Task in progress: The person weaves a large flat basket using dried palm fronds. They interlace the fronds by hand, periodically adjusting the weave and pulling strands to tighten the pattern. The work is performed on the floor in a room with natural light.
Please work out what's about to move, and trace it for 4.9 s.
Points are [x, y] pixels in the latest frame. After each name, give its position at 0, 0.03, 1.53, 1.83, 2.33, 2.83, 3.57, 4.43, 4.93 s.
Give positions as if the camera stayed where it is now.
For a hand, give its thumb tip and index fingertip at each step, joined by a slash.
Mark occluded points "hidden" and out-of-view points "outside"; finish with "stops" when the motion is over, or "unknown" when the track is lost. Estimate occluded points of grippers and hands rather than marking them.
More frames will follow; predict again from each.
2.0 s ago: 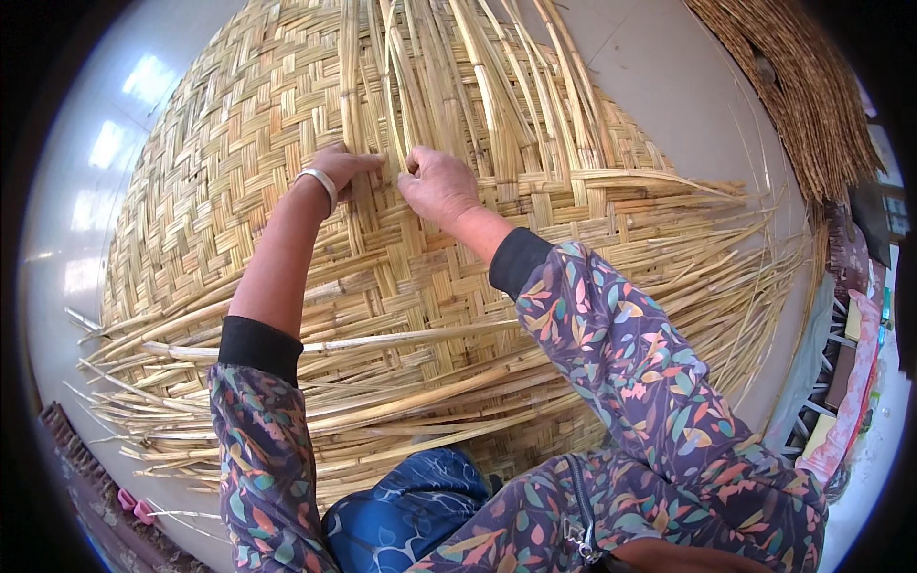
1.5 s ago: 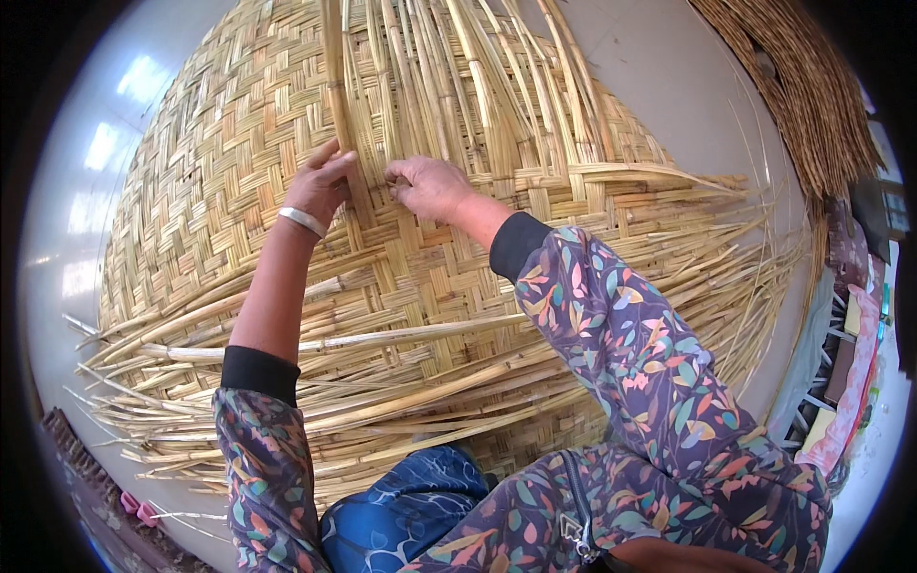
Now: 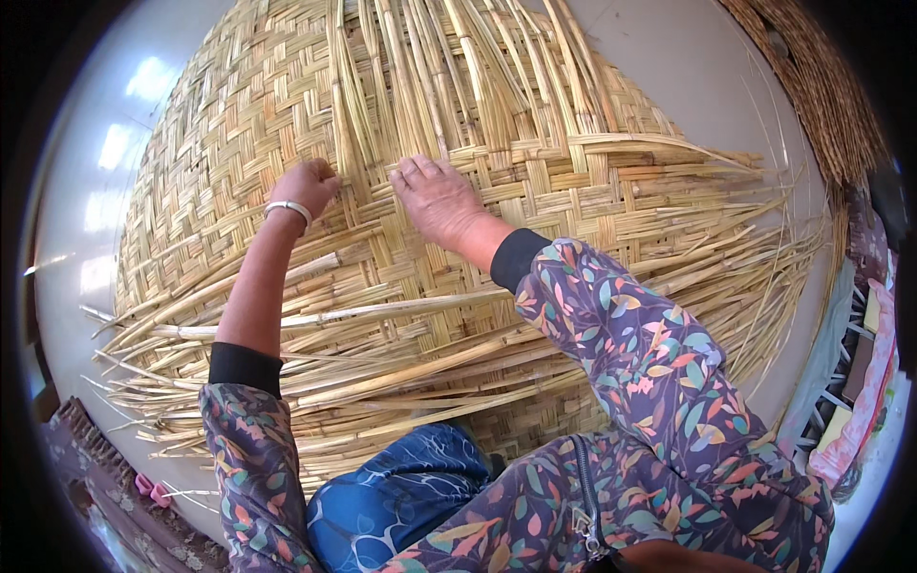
long olive-tan frond strip: hidden hidden hidden hidden hidden hidden [510, 237] [506, 258] [493, 252]
long pale frond strip: [380, 308] [380, 308] [380, 308] [380, 308] [380, 308] [380, 308] [380, 308] [380, 308] [491, 282]
left hand: [335, 182]/[329, 180] [336, 180]/[329, 180] [410, 206]/[406, 166] [423, 203]/[422, 161] [449, 211]/[463, 171] [463, 248]/[458, 228] [419, 248]/[399, 249] [384, 299]/[384, 279] [401, 330]/[389, 321]
right hand: [413, 198]/[401, 177] [413, 197]/[401, 176] [486, 206]/[480, 177] [506, 183]/[498, 158] [504, 179]/[491, 152] [551, 281]/[552, 259] [564, 235]/[575, 227] [564, 301]/[561, 284] [580, 275]/[578, 264]

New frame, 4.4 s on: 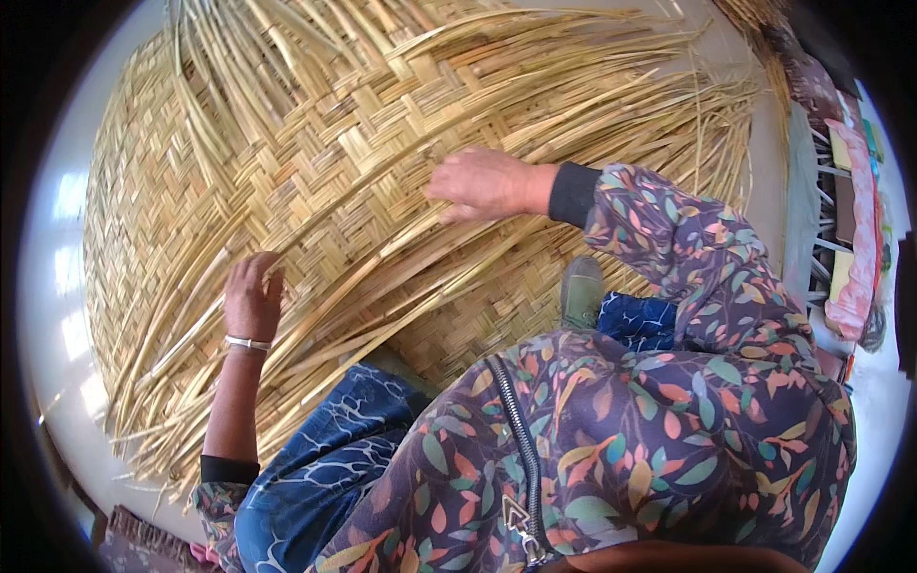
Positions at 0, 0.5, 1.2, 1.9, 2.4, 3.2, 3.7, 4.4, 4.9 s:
bundle of loose dried fronds: [394, 279] [394, 279] [394, 279] [408, 238] [301, 100] [376, 136] [379, 130] [278, 194] [308, 174]
long olive-tan frond strip: [358, 186] [337, 186] [337, 186] [337, 186] [337, 186] hidden hidden hidden hidden
long pale frond strip: [375, 258] [355, 217] [352, 231] hidden hidden hidden hidden hidden hidden
left hand: [277, 272]/[270, 254] [300, 295]/[291, 291] [294, 298]/[280, 288] [334, 318]/[316, 260] [212, 233]/[197, 201] [288, 246]/[281, 212] [280, 203]/[274, 207] [186, 265]/[172, 245] [250, 232]/[214, 235]
right hand: [448, 206]/[440, 190] [445, 172]/[441, 162] [431, 198]/[424, 173] [477, 218]/[435, 180] [415, 33]/[387, 25] [635, 216]/[626, 193] [638, 313]/[630, 332] [349, 112]/[380, 109] [364, 107]/[385, 126]

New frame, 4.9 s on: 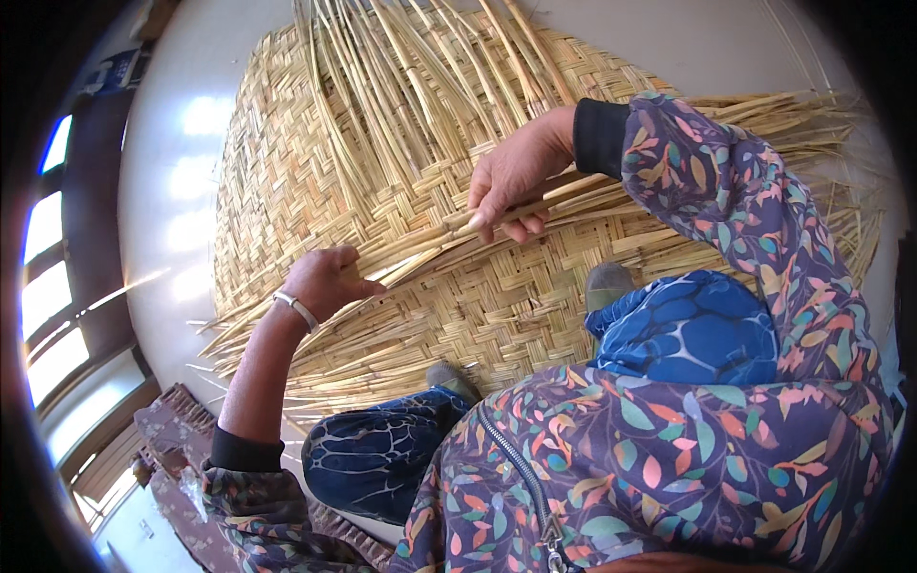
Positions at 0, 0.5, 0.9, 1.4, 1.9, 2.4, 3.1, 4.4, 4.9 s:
bundle of loose dried fronds: [430, 249] [409, 262] [437, 262] stops
long golden frond strip: [418, 239] [397, 246] [357, 109] [444, 42] [398, 62] [385, 66] [387, 51] [294, 160] [315, 176]
left hand: [375, 290]/[346, 281] [323, 308]/[321, 292] [252, 101]/[256, 95] [301, 93]/[287, 69] [354, 137]/[350, 139] [367, 139]/[361, 143] [289, 114]/[319, 107] [198, 207]/[204, 197] [253, 213]/[260, 207]
right hand: [477, 228]/[495, 241] [503, 211]/[490, 222] [510, 147]/[471, 135] [497, 100]/[487, 76] [436, 118]/[438, 113] [411, 111]/[418, 117] [399, 91]/[404, 94] [451, 117]/[467, 121] [470, 119]/[487, 123]

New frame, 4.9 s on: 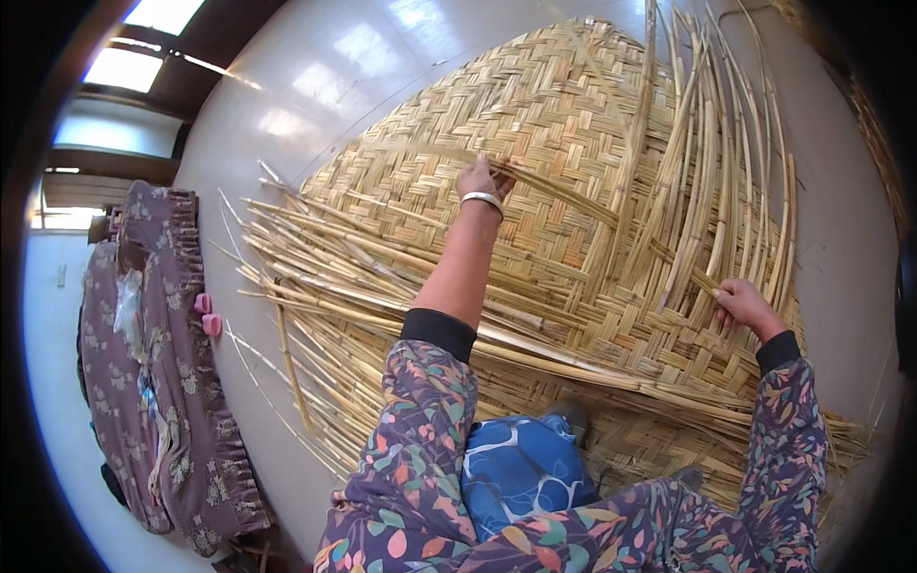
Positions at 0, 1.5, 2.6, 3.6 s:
long golden frond strip: [580, 201] [610, 238] [614, 281] [627, 284]
left hand: [480, 154]/[489, 157] [601, 232]/[571, 227] [566, 262]/[550, 255] [573, 265]/[552, 259]
right hand: [715, 292]/[720, 306] [716, 285]/[723, 286] [686, 317]/[692, 323] [694, 315]/[697, 319]

